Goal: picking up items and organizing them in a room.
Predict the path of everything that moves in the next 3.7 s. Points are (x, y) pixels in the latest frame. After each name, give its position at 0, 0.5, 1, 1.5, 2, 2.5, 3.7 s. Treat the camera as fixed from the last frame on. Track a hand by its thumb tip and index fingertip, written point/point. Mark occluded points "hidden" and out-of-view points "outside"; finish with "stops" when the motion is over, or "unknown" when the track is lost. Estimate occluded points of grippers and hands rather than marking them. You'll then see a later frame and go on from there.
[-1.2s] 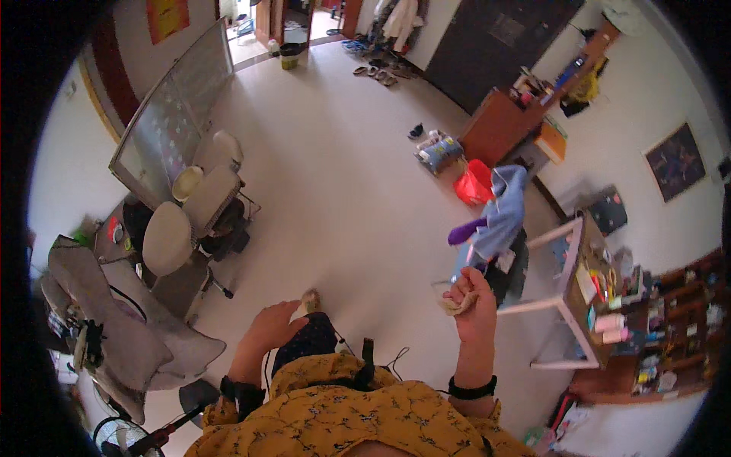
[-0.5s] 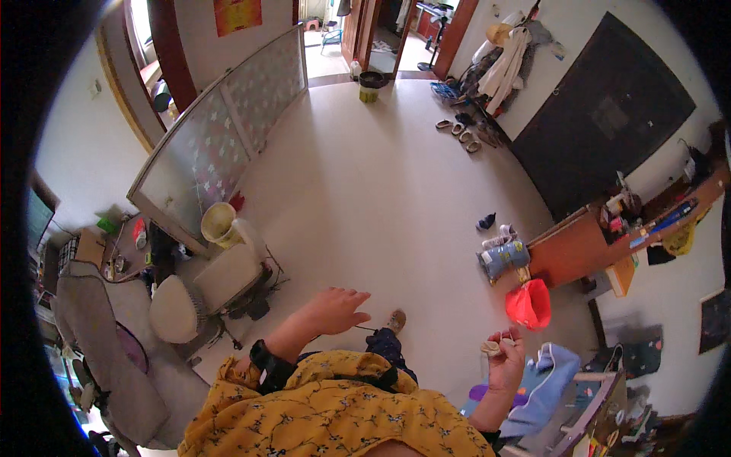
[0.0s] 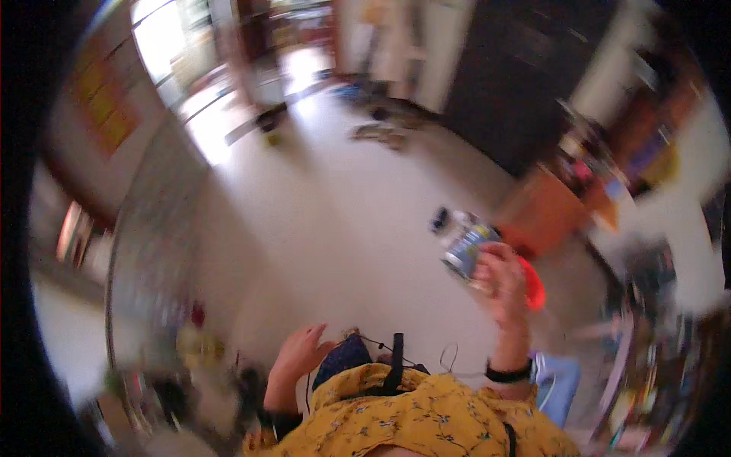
crumpled beige wad of paper: (482, 287) (504, 381) outside outside outside hidden hidden
left hand: (332, 345)/(323, 327) (396, 273)/(404, 261) (444, 407)/(456, 398) outside outside outside unknown
right hand: (489, 258)/(488, 251) (525, 363)/(520, 359) outside outside unknown

